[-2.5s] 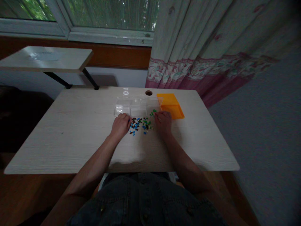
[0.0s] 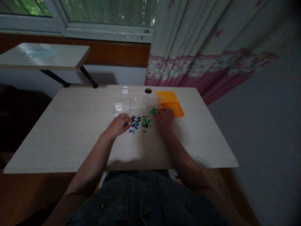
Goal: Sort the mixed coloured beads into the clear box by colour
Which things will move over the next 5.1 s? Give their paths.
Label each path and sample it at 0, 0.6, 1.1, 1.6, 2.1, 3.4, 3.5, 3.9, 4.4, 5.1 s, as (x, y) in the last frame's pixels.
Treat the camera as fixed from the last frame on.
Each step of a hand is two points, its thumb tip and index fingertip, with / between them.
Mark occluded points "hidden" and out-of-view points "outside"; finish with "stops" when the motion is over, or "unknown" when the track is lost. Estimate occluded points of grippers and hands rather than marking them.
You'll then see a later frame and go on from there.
left hand: (130, 125)/(132, 124) (132, 123)/(132, 124) (137, 119)/(137, 123) (138, 119)/(135, 125) (128, 116)/(129, 116) (131, 120)/(131, 117) (131, 120)/(131, 117) (132, 119)/(131, 119) (134, 118)/(133, 119) (138, 120)/(138, 124)
right hand: (158, 112)/(156, 110) (155, 113)/(153, 110) (139, 123)/(136, 120) (139, 124)/(137, 123) (159, 111)/(158, 111) (158, 112)/(156, 109) (158, 112)/(156, 109) (158, 112)/(156, 109) (151, 116)/(148, 113) (141, 123)/(139, 122)

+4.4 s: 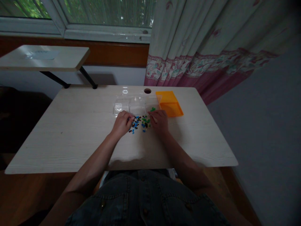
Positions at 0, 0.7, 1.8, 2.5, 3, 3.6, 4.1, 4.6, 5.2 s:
left hand: (134, 118)/(133, 119) (138, 120)/(138, 124) (135, 122)/(137, 121) (135, 121)/(137, 120) (137, 122)/(137, 120) (138, 122)/(137, 123) (138, 117)/(138, 119) (140, 118)/(139, 121) (139, 121)/(141, 119)
right hand: (150, 116)/(148, 113) (140, 123)/(138, 122) (143, 120)/(142, 118) (141, 120)/(141, 120) (158, 110)/(157, 109) (156, 111)/(155, 109) (141, 121)/(138, 118) (141, 120)/(139, 120) (158, 108)/(157, 109)

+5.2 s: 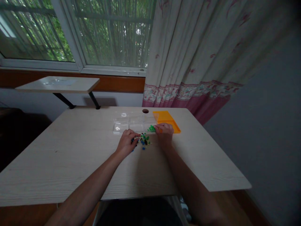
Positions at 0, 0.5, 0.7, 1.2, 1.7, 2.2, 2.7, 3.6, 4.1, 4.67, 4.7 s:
green bead: hidden hidden hidden (147, 137) (147, 135) (148, 131) (153, 126) stops
left hand: (138, 138)/(140, 136) (137, 138)/(140, 136) (139, 138)/(141, 135) (142, 141)/(143, 137) (141, 142)/(143, 137) (140, 143)/(141, 138) (130, 140)/(131, 138) (135, 149)/(135, 147) (136, 145)/(136, 144) (132, 146)/(132, 144) (132, 146)/(132, 144)
right hand: (156, 126)/(156, 127) (149, 135)/(149, 135) (149, 138)/(147, 137) (148, 139)/(148, 139) (148, 135)/(148, 136) (150, 132)/(149, 132) (155, 127)/(154, 126) stops

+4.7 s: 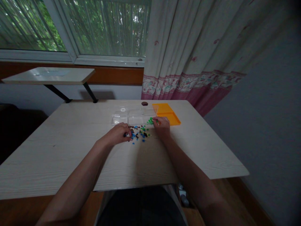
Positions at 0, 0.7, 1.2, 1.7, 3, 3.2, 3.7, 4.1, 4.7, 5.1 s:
left hand: (131, 139)/(131, 137) (133, 137)/(134, 136) (136, 137)/(135, 136) (131, 125)/(130, 125) (130, 127)/(133, 126) (129, 130)/(132, 130) (134, 136)/(135, 133) (134, 135)/(135, 133) (134, 126)/(132, 128) (129, 122)/(129, 124)
right hand: (154, 120)/(152, 119) (153, 120)/(152, 119) (154, 120)/(152, 119) (153, 120)/(152, 119) (147, 127)/(146, 128) (146, 129)/(146, 129) (143, 134)/(142, 133) (144, 130)/(144, 131) (144, 137)/(144, 135) (144, 136)/(143, 135)

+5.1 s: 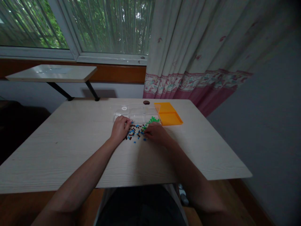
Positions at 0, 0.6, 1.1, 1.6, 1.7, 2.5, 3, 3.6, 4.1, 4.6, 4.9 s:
blue bead: hidden (144, 125) (147, 120) (149, 118) (145, 120) (148, 116) (144, 119) hidden hidden hidden hidden
left hand: (131, 121)/(130, 123) (130, 119)/(128, 121) (130, 119)/(129, 120) (130, 119)/(130, 119) (130, 119)/(130, 119) (128, 118)/(129, 113) (130, 120)/(132, 115) (131, 126)/(134, 125) (137, 140)/(138, 134) (137, 136)/(138, 132) (137, 135)/(139, 133)
right hand: (145, 135)/(145, 134) (146, 126)/(146, 126) (149, 121)/(149, 122) (151, 120)/(150, 121) (147, 121)/(147, 122) (149, 118)/(149, 118) (145, 121)/(145, 119) (153, 120)/(152, 120) (152, 121)/(151, 121) (147, 128)/(147, 129) (147, 129)/(147, 130)

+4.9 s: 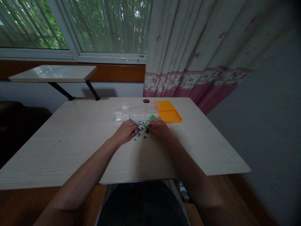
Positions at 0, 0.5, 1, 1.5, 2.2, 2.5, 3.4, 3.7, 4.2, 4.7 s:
left hand: (138, 133)/(139, 131) (132, 128)/(133, 126) (129, 124)/(132, 123) (132, 126)/(134, 124) (128, 124)/(131, 122) (129, 125)/(131, 123) (128, 134)/(132, 130) (132, 134)/(135, 129) (132, 132)/(135, 130) (132, 132)/(133, 129)
right hand: (147, 127)/(147, 128) (148, 127)/(146, 128) (146, 126)/(147, 126) (153, 118)/(152, 118) (159, 116)/(159, 116) (159, 116)/(158, 116) (153, 118)/(152, 120) (151, 119)/(151, 121) (150, 120)/(150, 121) (149, 121)/(149, 122)

